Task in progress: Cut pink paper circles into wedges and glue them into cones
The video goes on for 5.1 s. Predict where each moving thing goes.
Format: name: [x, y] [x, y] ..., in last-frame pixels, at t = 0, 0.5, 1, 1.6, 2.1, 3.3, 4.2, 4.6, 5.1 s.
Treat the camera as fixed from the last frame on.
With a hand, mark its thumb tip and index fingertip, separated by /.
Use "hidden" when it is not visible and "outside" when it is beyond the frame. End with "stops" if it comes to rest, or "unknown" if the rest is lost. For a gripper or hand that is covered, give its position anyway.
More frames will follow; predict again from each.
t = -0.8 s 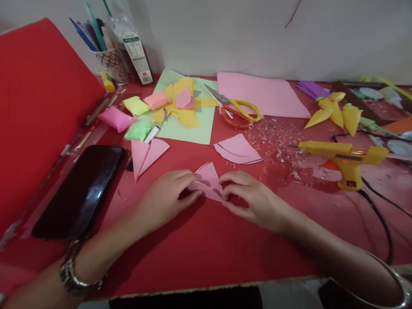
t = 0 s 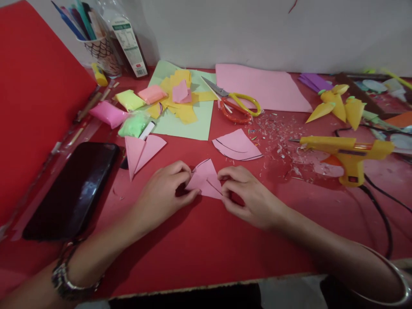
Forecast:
folded pink paper wedge: [206, 180] [205, 180] [204, 180] [206, 181] [205, 181] [219, 196] [213, 203] [208, 197] [209, 197]
left hand: [197, 188]/[185, 193] [197, 188]/[182, 194] [192, 185]/[189, 176] [182, 190]/[202, 184] [163, 205]/[187, 195] [205, 191]/[205, 178] [215, 218]/[213, 195] [196, 211]/[196, 212] [197, 209]/[183, 219]
right hand: [223, 194]/[227, 204] [224, 195]/[228, 203] [228, 197]/[215, 198] [237, 197]/[218, 206] [234, 199]/[218, 206] [228, 206]/[209, 182] [224, 204]/[223, 205] [216, 208]/[217, 210] [213, 196]/[227, 202]

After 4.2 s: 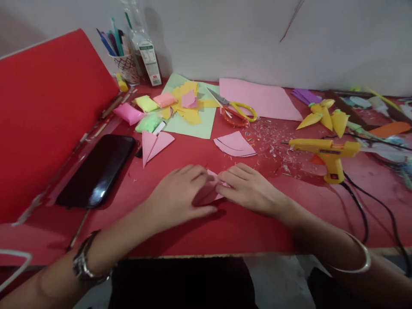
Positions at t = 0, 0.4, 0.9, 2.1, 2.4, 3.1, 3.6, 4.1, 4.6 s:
left hand: [213, 200]/[212, 183] [197, 196]/[197, 198] [197, 192]/[185, 203] [211, 191]/[200, 189] [204, 189]/[200, 190] [197, 195]/[209, 184] [189, 197]/[208, 182] [186, 198]/[201, 184] [187, 200]/[204, 200]
right hand: [220, 188]/[220, 192] [213, 193]/[214, 196] [212, 184]/[223, 189] [210, 182]/[221, 189] [211, 182]/[222, 188] [212, 187]/[217, 180] [229, 182]/[222, 179] [212, 189]/[211, 179] [225, 195]/[218, 203]

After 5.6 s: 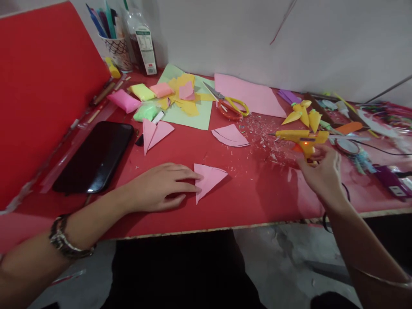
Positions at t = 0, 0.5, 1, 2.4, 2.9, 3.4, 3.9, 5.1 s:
yellow hot glue gun: [305, 140] [314, 131] [242, 158] [238, 168] [239, 164] [242, 161] [247, 155] [251, 155]
left hand: [184, 193]/[199, 192] [185, 194]/[199, 185] [185, 184]/[196, 181] stops
right hand: [297, 158]/[314, 152] [292, 147]/[299, 146] [239, 172]/[246, 165] [246, 180]/[249, 180] [248, 177]/[253, 178] [250, 172]/[259, 174] [254, 166]/[263, 167] [255, 167]/[257, 163]

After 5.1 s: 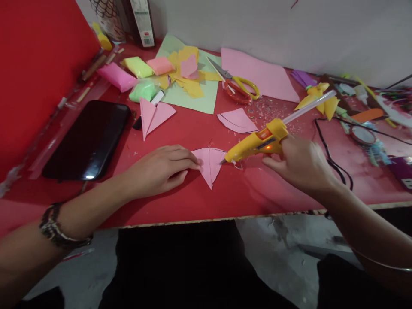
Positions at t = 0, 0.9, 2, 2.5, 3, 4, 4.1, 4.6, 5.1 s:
yellow hot glue gun: [261, 142] [264, 134] [256, 152] [307, 126] [312, 127] [327, 130] stops
right hand: [265, 155]/[268, 151] [267, 147]/[269, 144] [261, 164]/[261, 161] [295, 138]/[300, 133] unknown

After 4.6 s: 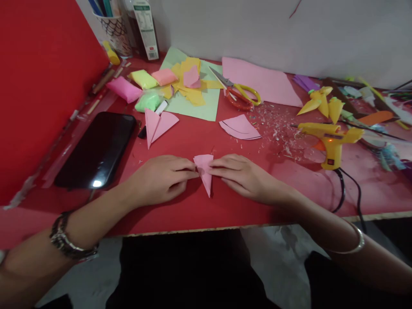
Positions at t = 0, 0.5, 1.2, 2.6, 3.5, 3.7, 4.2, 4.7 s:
left hand: [186, 176]/[197, 178] [185, 174]/[197, 174] [187, 170]/[197, 166] [187, 169]/[194, 168] [187, 173]/[188, 174] [189, 176]/[190, 176] [196, 192]/[194, 179] [197, 191]/[196, 179]
right hand: [221, 177]/[206, 174] [218, 180]/[204, 176] [223, 178]/[208, 183] [227, 193]/[204, 196] [217, 193]/[197, 174] [214, 184]/[194, 170] [204, 170]/[193, 170] [221, 182]/[199, 180]

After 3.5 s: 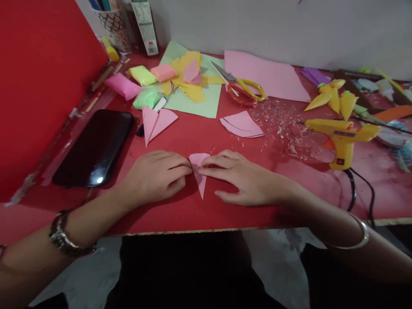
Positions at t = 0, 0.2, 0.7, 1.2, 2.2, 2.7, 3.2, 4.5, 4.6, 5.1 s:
folded pink paper wedge: [200, 172] [200, 174] [200, 174] [200, 171] [200, 171] [198, 165] [200, 160] [187, 114] [186, 112] [193, 117]
left hand: [184, 172]/[187, 173] [186, 176]/[189, 176] [193, 193]/[192, 179] [194, 191]/[194, 179] [192, 187]/[195, 179] [186, 174]/[183, 180] [175, 157]/[180, 167] [197, 109]/[202, 132] [194, 106]/[201, 132] [200, 113]/[194, 138]
right hand: [215, 194]/[196, 174] [213, 184]/[192, 170] [203, 169]/[192, 169] [221, 182]/[198, 179] [225, 196]/[204, 195] [203, 181]/[195, 163] [201, 177]/[192, 148] [237, 82]/[240, 80] [236, 85]/[240, 81] [234, 89]/[238, 81]

